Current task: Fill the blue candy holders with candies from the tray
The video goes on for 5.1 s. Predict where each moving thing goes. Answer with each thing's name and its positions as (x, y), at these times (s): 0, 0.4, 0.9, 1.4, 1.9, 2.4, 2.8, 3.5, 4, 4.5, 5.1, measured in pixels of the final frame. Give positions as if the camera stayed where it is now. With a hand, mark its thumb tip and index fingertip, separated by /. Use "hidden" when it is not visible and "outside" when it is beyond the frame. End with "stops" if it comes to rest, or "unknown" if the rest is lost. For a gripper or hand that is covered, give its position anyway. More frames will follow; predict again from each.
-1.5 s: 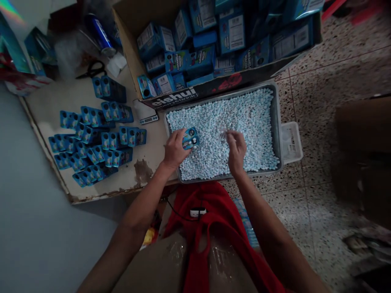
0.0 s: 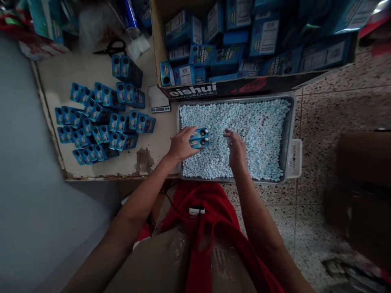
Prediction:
pair of blue candy holders: (199, 138) (201, 136) (112, 174) (79, 155) stops
blue candy holder: hidden hidden hidden (194, 57) (192, 53) (200, 85) (199, 132) (215, 152) (215, 144) (194, 146) (192, 145)
blue candy holder: hidden hidden hidden (218, 59) (248, 26) (240, 100) (227, 135) (221, 142) (223, 138) (195, 137) (194, 137)
left hand: (198, 148)/(197, 129) (205, 148)/(195, 127) (117, 166)/(99, 173) (145, 88)/(144, 83) (194, 70)/(192, 43) (194, 72)/(193, 76) (194, 125)/(198, 122) (216, 136)/(215, 138) (216, 146)/(199, 128) (199, 155)/(192, 137) (198, 151)/(190, 130)
right hand: (232, 133)/(222, 138) (228, 144)/(229, 146) (218, 131)/(222, 129) (222, 57)/(236, 67) (244, 34)/(255, 39) (241, 93)/(236, 101) (235, 140)/(237, 140) (232, 134)/(225, 140) (213, 150)/(229, 131) (226, 119)/(222, 117) (229, 136)/(226, 131)

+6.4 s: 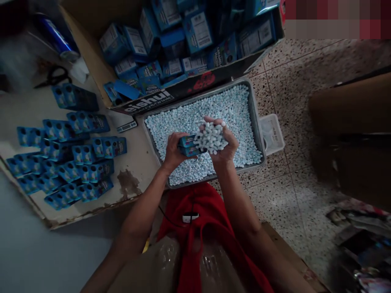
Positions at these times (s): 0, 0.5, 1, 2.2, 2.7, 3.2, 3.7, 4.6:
blue candy holder: (192, 151) (186, 148) (184, 136) (201, 145) (186, 143) (188, 144) (183, 143) (187, 137)
blue candy holder: (189, 142) (184, 139) (182, 126) (203, 133) (186, 134) (187, 134) (179, 134) (183, 127)
left hand: (197, 157)/(185, 135) (196, 157)/(184, 136) (190, 146)/(179, 123) (202, 156)/(204, 131) (192, 151)/(185, 130) (193, 151)/(185, 129) (189, 150)/(174, 131) (194, 145)/(177, 129)
right hand: (226, 126)/(206, 117) (226, 127)/(201, 127) (211, 144)/(204, 136) (218, 139)/(211, 131) (227, 131)/(215, 129) (225, 129)/(207, 128) (218, 127)/(206, 125) unknown

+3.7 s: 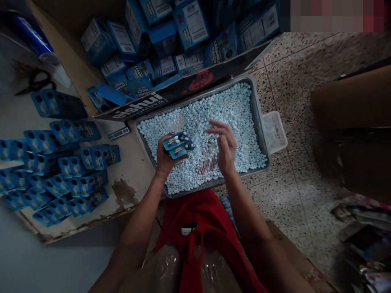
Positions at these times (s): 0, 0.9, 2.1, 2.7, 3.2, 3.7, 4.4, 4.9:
blue candy holder: (181, 151) (184, 144) (183, 157) (147, 206) (97, 211) (19, 218) stops
blue candy holder: (175, 141) (179, 134) (180, 145) (140, 200) (89, 208) (9, 222) stops
blue candy holder: hidden hidden hidden hidden (126, 104) (126, 104) (74, 83) (132, 129)
blue candy holder: hidden hidden hidden hidden (127, 32) (127, 32) (113, 17) (130, 105)
left hand: (187, 158)/(170, 138) (193, 153)/(174, 135) (184, 174)/(169, 144) (120, 237)/(99, 224) unknown

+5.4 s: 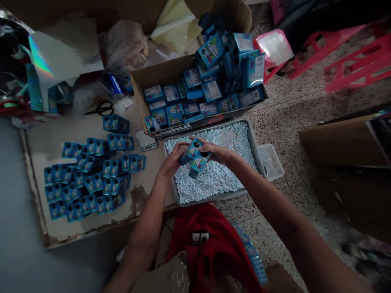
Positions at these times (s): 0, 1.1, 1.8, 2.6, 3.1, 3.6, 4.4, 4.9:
blue candy holder: (191, 151) (188, 171) (182, 170) (202, 175) (196, 166) (200, 169) (189, 179) (197, 161)
blue candy holder: hidden (185, 162) (186, 160) (213, 162) (198, 156) (200, 160) (185, 171) (192, 155)
left hand: (185, 146)/(186, 144) (197, 175)/(183, 164) (189, 178)/(182, 153) (214, 180)/(213, 154) (205, 168)/(198, 153) (206, 170)/(198, 154) (197, 175)/(180, 165) (205, 158)/(186, 151)

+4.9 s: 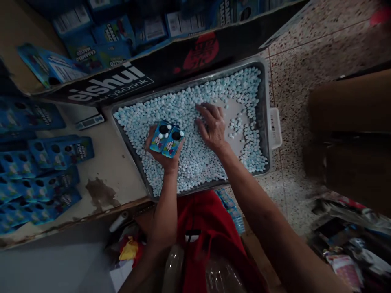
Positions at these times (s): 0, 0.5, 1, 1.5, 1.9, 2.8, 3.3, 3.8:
blue candy holder: (173, 142) (170, 151) (167, 162) (169, 164) (136, 145) (186, 177) (170, 166) (162, 162)
blue candy holder: (160, 137) (160, 142) (159, 150) (161, 153) (133, 132) (187, 160) (165, 154) (155, 150)
right hand: (195, 120)/(193, 107) (210, 110)/(199, 115) (225, 129)/(196, 132) (190, 164)/(165, 167) (206, 159)/(217, 146) (211, 132)/(196, 135) (222, 150)/(201, 146) (206, 176)/(172, 177)

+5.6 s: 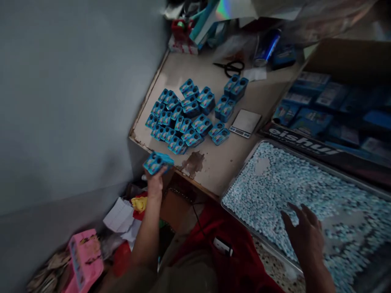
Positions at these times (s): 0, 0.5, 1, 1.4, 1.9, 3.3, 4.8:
blue candy holder: hidden hidden outside outside outside (336, 178) (306, 199)
blue candy holder: hidden outside outside outside hidden (335, 191) (293, 201)
right hand: (284, 212)/(288, 206) (291, 182)/(289, 174) outside outside unknown

